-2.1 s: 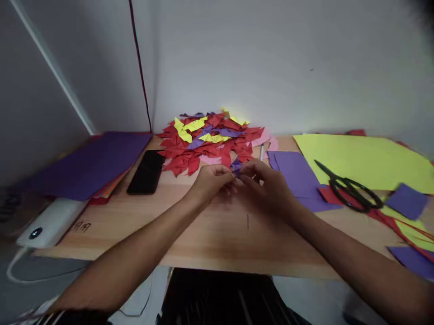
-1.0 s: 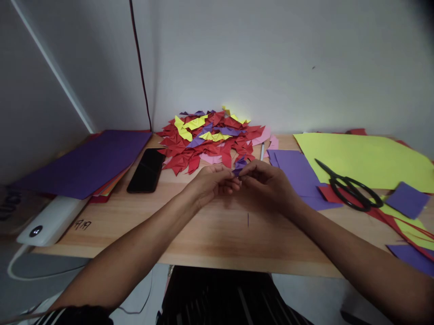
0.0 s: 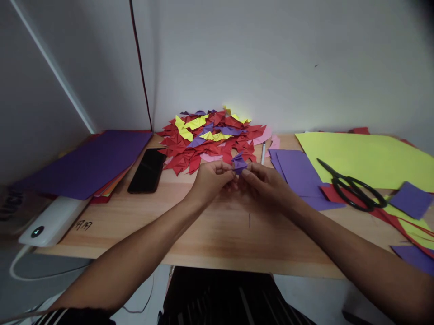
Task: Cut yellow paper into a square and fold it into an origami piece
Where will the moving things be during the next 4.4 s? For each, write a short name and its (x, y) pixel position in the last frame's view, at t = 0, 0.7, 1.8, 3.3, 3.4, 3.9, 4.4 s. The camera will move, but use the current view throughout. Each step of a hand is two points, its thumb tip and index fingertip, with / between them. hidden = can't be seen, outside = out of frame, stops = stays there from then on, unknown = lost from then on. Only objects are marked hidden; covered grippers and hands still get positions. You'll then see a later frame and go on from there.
right hand: (242, 173)/(244, 181) (243, 180)/(238, 184) (242, 179)/(240, 189) (241, 182)/(239, 188) (241, 182)/(239, 188) (241, 178)/(241, 186) (246, 171)/(246, 174)

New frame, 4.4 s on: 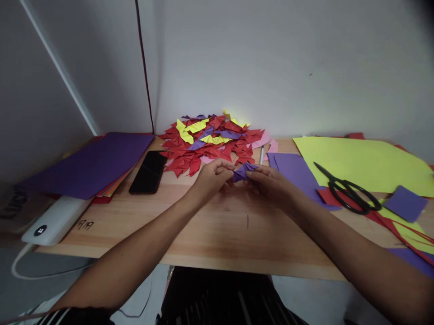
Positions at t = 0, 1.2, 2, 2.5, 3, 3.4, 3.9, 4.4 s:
purple origami piece: (242, 172) (239, 170) (237, 169) (235, 170) (234, 168) (235, 170) (235, 177) (230, 178)
left hand: (233, 173)/(234, 169) (226, 163)/(221, 166) (231, 171)/(230, 165) (229, 171)/(228, 164) (221, 166)/(223, 158) (216, 166)/(220, 165) (216, 170)/(217, 175) (218, 164)/(222, 164)
right hand: (244, 174)/(245, 177) (244, 173)/(246, 181) (241, 174)/(244, 175) (244, 171)/(248, 176) (250, 167)/(258, 179) (253, 167)/(260, 179) (254, 171)/(267, 181) (272, 158)/(267, 154)

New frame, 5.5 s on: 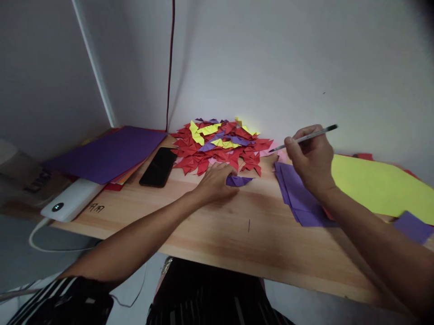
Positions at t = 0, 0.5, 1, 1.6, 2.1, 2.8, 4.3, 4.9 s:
white pen with black end: (304, 139) (274, 164) (277, 175) (275, 184) (272, 186) stops
left hand: (235, 188)/(236, 178) (239, 188)/(236, 178) (239, 187)/(236, 180) (238, 183)/(237, 183) (239, 184)/(236, 185) (239, 185)/(237, 186) (237, 185)/(234, 187) (237, 185)/(234, 187)
right hand: (287, 140)/(295, 143) (270, 159)/(258, 163) (258, 169)/(258, 175) (246, 179)/(249, 183) (244, 182)/(245, 184) stops

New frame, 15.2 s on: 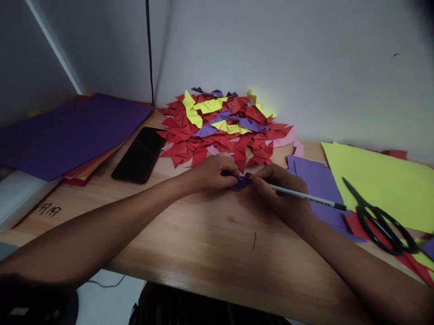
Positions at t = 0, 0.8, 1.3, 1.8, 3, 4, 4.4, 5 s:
purple origami piece: (243, 181) (242, 182) (245, 181) (243, 183) (240, 154) (244, 109) (253, 109) (253, 109)
white pen with black end: (300, 195) (294, 193) (300, 195) (282, 191) (292, 183) (284, 184) (298, 175) (277, 160)
left hand: (234, 181)/(240, 183) (235, 181)/(240, 183) (235, 181)/(240, 183) (236, 181)/(240, 184) (229, 154)/(231, 151) (228, 97)/(233, 97) (238, 121)/(241, 125) (242, 172)/(246, 176)
right hand: (254, 179)/(258, 185) (250, 180)/(253, 184) (269, 167)/(262, 162) (252, 177)/(249, 171) (275, 162)/(269, 157) (269, 168)/(259, 163) (290, 157)/(279, 150) (295, 154)/(283, 143)

